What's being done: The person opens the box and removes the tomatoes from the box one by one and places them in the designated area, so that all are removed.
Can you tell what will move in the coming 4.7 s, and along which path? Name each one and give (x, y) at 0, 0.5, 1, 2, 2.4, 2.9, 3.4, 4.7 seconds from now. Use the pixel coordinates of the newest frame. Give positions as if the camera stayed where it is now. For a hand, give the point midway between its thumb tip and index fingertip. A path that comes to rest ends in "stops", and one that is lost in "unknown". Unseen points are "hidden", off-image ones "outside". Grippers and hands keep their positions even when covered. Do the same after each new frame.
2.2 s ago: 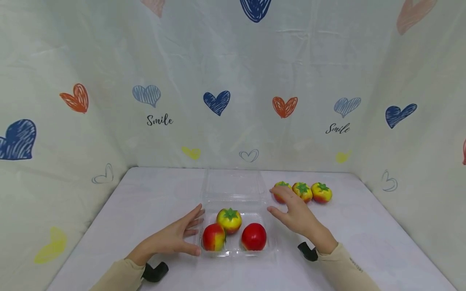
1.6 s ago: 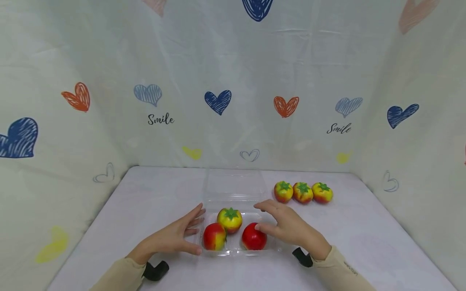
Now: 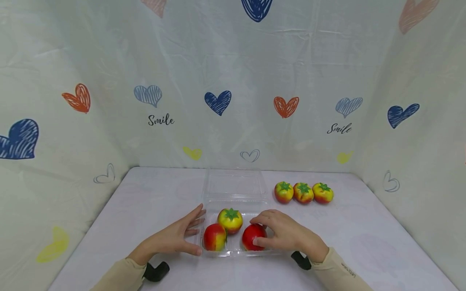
red and yellow toy tomato: (254, 236) (254, 236) (253, 233) (252, 229) stops
right hand: (250, 236) (250, 235) (251, 232) (249, 230) stops

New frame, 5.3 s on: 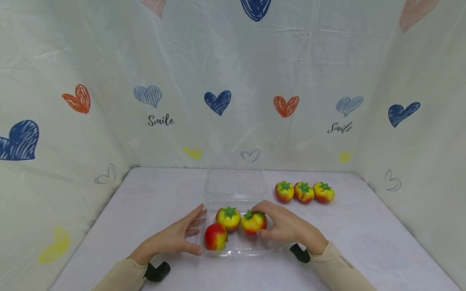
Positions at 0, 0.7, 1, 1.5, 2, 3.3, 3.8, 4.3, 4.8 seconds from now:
red and yellow toy tomato: (254, 223) (260, 216) (262, 214) (262, 212) (264, 209) (280, 201) (288, 201) (289, 202) (290, 205)
right hand: (254, 225) (261, 219) (262, 218) (263, 215) (265, 214) (281, 206) (290, 206) stops

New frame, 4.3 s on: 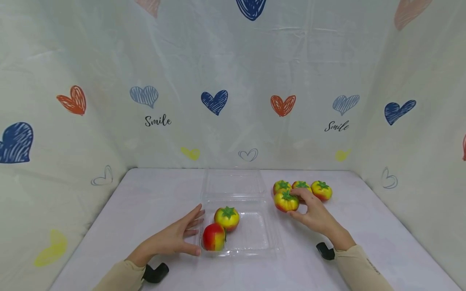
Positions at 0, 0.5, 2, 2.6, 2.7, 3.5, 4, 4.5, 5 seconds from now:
right hand: (289, 206) (289, 207) (288, 213) (288, 212) (288, 211) (289, 208) (286, 207) (276, 205) (264, 203)

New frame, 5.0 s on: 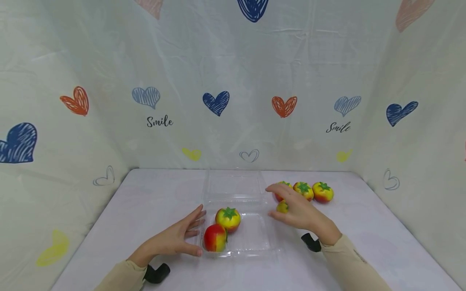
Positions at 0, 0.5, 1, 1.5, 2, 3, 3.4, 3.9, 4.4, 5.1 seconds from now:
right hand: (265, 204) (251, 206) (241, 207) (230, 209) (224, 212) (222, 221) (223, 224) (222, 224) (222, 225) (225, 217)

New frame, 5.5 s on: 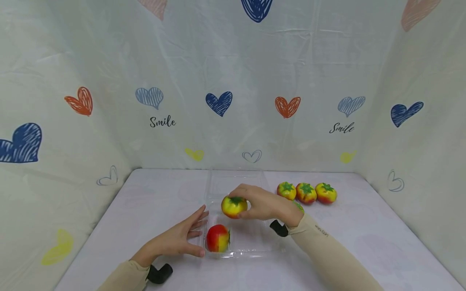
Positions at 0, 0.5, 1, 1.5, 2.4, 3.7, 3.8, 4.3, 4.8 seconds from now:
red and yellow toy tomato: (234, 206) (242, 201) (256, 201) (267, 203) (294, 199) (312, 201) (312, 202) (314, 205) (315, 206)
right hand: (230, 210) (239, 205) (255, 204) (267, 207) (293, 203) (313, 205) (313, 206) stops

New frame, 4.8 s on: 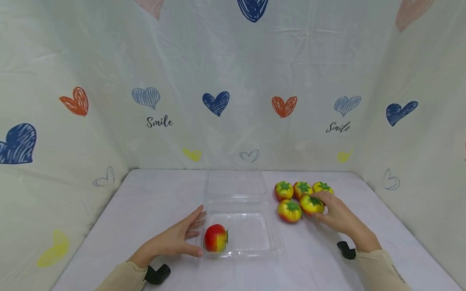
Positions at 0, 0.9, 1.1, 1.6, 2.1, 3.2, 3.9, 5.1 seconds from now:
right hand: (312, 208) (311, 210) (311, 211) (312, 210) (312, 210) (296, 204) (276, 205) (247, 210)

